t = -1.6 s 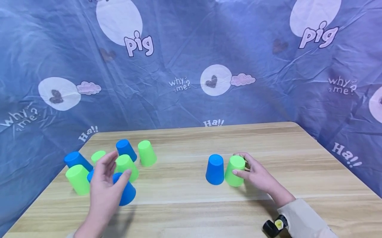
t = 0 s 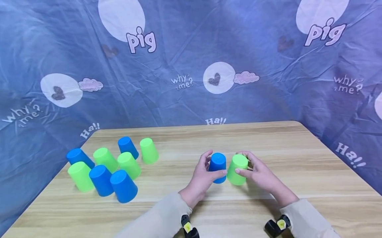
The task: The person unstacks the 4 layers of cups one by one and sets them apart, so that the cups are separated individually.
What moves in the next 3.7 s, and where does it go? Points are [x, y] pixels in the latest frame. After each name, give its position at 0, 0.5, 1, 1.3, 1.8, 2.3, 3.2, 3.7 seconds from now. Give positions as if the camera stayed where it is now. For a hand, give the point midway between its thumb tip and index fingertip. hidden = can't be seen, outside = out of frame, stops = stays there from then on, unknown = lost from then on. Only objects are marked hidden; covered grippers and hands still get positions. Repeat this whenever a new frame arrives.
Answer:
blue plastic cup: [218, 167] [218, 167] [218, 167] [217, 168] [215, 169] [210, 168] [192, 161] [176, 166]

